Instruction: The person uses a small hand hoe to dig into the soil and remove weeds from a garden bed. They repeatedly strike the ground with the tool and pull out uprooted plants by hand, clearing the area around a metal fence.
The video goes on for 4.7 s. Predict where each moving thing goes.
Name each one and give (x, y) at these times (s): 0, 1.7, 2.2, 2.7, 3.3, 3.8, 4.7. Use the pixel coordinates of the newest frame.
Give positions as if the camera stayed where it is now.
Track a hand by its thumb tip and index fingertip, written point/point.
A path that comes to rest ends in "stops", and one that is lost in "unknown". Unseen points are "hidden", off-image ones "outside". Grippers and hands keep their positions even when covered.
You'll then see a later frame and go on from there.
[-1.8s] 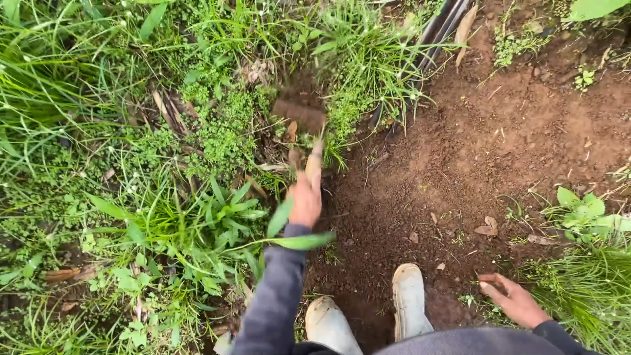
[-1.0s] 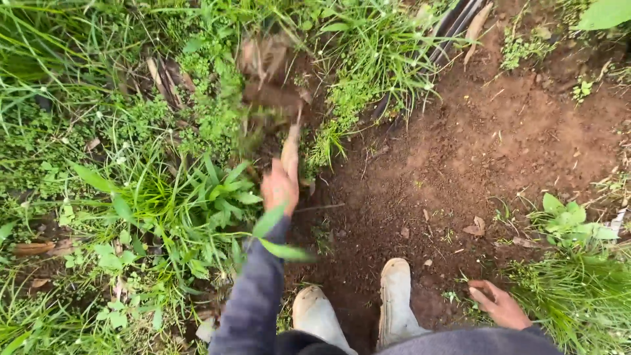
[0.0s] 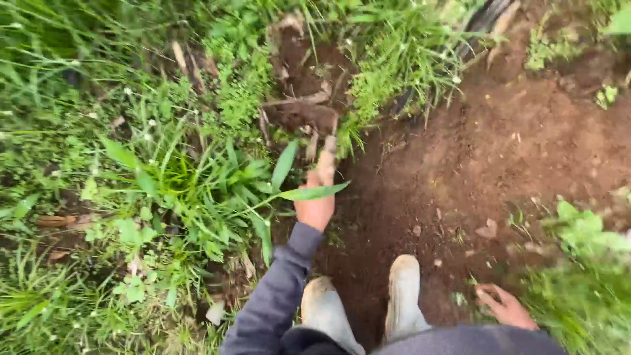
small hand hoe with wooden handle: (325, 143) (303, 103) (301, 73) (302, 149) (357, 264) (353, 261) (357, 256)
pale flat piece of wood: hidden hidden hidden hidden hidden (288, 133) (471, 209)
left hand: (329, 177)/(319, 182) (298, 135)/(292, 130) (300, 98)/(303, 100) (297, 189)/(296, 197) (342, 297)/(325, 291) (341, 291)/(322, 289) (345, 285)/(325, 275)
right hand: (480, 292)/(474, 290) (441, 354)/(410, 300) (456, 255)/(450, 226) (439, 255)/(432, 231) (250, 138)/(258, 95) (318, 166)/(305, 150) (497, 245)/(502, 240)

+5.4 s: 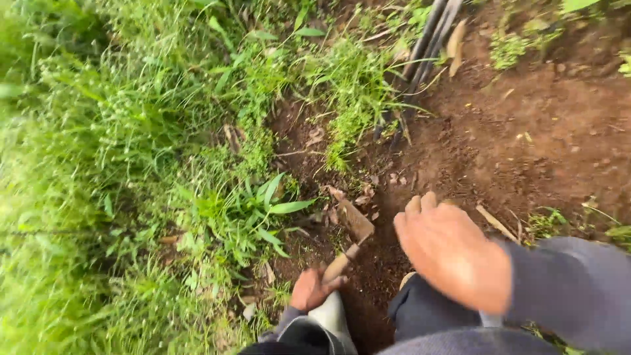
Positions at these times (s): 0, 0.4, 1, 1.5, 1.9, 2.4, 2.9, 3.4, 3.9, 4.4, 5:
small hand hoe with wooden handle: (350, 247) (345, 197) (350, 158) (386, 87) (301, 113) (305, 159) (302, 154) (301, 153) (306, 151) (311, 155) (315, 154)
bundle of metal rods: (430, 44) (430, 44) (430, 44) (430, 44) (430, 44) (430, 44) (430, 44) (430, 44) (430, 44) (437, 18) outside
large clump of long grass: (357, 77) (357, 77) (357, 77) (357, 77) (357, 77) (378, 63) (355, 97) (450, 196) (479, 276) (479, 276) hidden
left hand: (345, 277)/(333, 276) (345, 229)/(327, 237) (347, 187)/(338, 195) (371, 118)/(362, 121) (307, 136)/(312, 142) (311, 183)/(302, 193) (310, 171)/(299, 182) (313, 169)/(304, 178) (318, 166)/(309, 178) (323, 174)/(312, 183) (317, 178)/(316, 173)
right hand: (411, 236)/(414, 229) (413, 283)/(414, 266) (379, 247)/(379, 238) (392, 221)/(408, 216) (380, 165)/(392, 162) (350, 80)/(361, 71) (355, 104)/(365, 111) (466, 213)/(476, 223) (430, 167)/(445, 157) (406, 105)/(396, 90) (426, 114)/(412, 94)

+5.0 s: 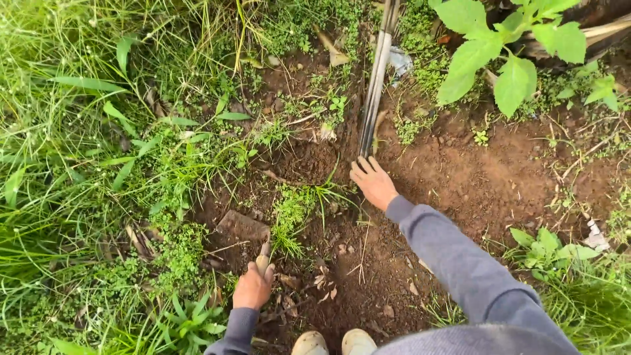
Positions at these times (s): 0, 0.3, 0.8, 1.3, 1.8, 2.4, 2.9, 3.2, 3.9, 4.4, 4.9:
small hand hoe with wooden handle: (260, 245) (263, 247) (301, 204) (320, 194) (319, 252) (228, 265) (236, 259) stops
bundle of metal rods: (378, 84) (403, 93) (407, 109) (397, 147) stops
thin brown stick: (281, 179) (281, 179) (281, 179) (281, 179) (281, 179) (281, 179) (281, 179) (281, 179) (262, 203) (336, 226) (424, 252)
small tuft of green grass: (286, 239) (286, 239) (286, 239) (286, 239) (286, 239) (286, 239) (286, 239) (286, 239) (286, 239) (286, 239) (288, 222)
small grassy weed with soil: (325, 193) (325, 193) (325, 193) (325, 193) (325, 193) (325, 193) (324, 197) (417, 218) (461, 250) stops
left hand: (269, 272)/(265, 265) (271, 269)/(264, 279) (312, 235)/(306, 237) (328, 223)/(317, 232) (322, 282)/(311, 291) (231, 282)/(219, 286) (232, 269)/(229, 275) (243, 270)/(228, 277) (242, 269)/(225, 275) (249, 261)/(232, 269) (243, 265)/(227, 274)
right hand: (363, 188)/(346, 172) (398, 193)/(381, 176) (397, 206)/(386, 183) (397, 262)/(395, 246) (385, 248)/(387, 239) (300, 208)/(289, 204) (342, 180)/(338, 194) (414, 232)/(428, 245) (288, 227)/(288, 218) (372, 249)/(380, 237) (280, 217)/(280, 237)

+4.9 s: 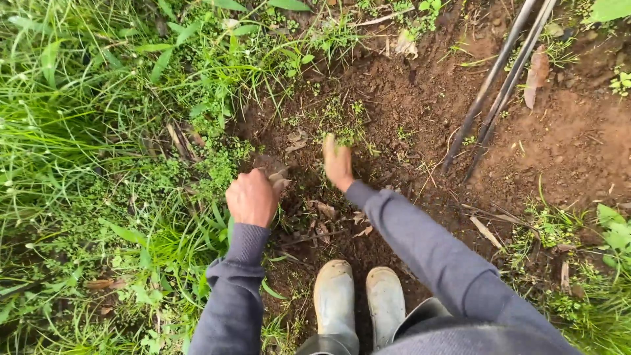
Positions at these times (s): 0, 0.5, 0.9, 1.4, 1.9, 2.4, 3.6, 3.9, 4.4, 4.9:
small tuft of green grass: (335, 146) (395, 153) hidden hidden hidden hidden hidden hidden hidden hidden
handful of small leafy weeds: (340, 113) (340, 113) (340, 113) (340, 113) (344, 112) (340, 81) (356, 106) (358, 106) (381, 142) (322, 142)
left hand: (283, 186)/(266, 192) (294, 177)/(272, 182) (282, 191)/(265, 191) (285, 188)/(267, 187) (286, 188)/(268, 187) (282, 192)/(264, 192) (288, 188)/(267, 185) (284, 192)/(264, 190) (290, 191)/(267, 188) (290, 191)/(268, 187)
right hand: (327, 140)/(323, 161) (377, 147)/(391, 150) (339, 137)/(354, 129) (343, 111)/(372, 100) (341, 120)/(353, 107) (352, 91)/(361, 101) (350, 114)/(374, 107) (367, 115)/(374, 113) (347, 144)/(357, 136) (315, 157)/(322, 127)

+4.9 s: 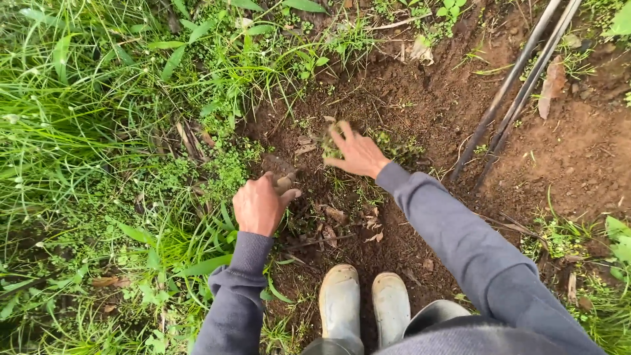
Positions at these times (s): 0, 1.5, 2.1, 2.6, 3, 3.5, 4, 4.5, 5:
small hand hoe with wooden handle: (283, 179) (286, 177) (285, 177) (284, 180) (287, 178) (286, 179) (285, 188) (387, 133) (394, 123)
handful of small leafy weeds: (335, 146) (387, 157) (343, 176) (425, 155) (406, 161) (376, 186) (443, 216) hidden hidden
left hand: (298, 194)/(277, 188) (297, 191)/(275, 185) (296, 193)/(275, 184) (298, 193)/(275, 185) (298, 192)/(276, 184) (297, 193)/(275, 188) (291, 216)/(272, 217) (387, 165)/(375, 160) (393, 155)/(378, 161)
right hand: (324, 160)/(332, 129) (381, 162)/(388, 167) (331, 181)/(346, 168) (415, 158)/(419, 161) (401, 169)/(403, 170) (368, 197)/(381, 195) (445, 228)/(457, 237) (446, 241)/(466, 235) (434, 264)/(449, 251)

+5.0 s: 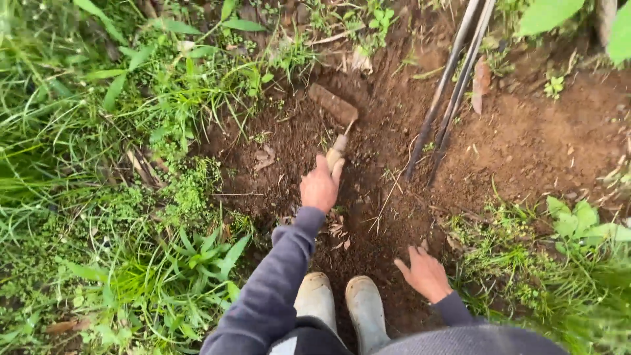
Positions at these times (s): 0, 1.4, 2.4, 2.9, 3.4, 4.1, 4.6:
small hand hoe with wooden handle: (338, 133) (325, 124) (324, 206) (305, 187) (324, 204) (249, 193) (264, 226)
left hand: (341, 164)/(329, 171) (338, 146)/(325, 152) (328, 229)/(315, 227) (319, 211)/(309, 214) (335, 242)/(320, 235) (265, 215)/(259, 222) (284, 259)/(270, 249)
right hand: (396, 262)/(410, 248) (400, 257)/(414, 248) (397, 251)/(404, 246) (384, 237)/(391, 231) (375, 213)/(378, 207) (334, 222)/(322, 206) (436, 253)/(456, 237)

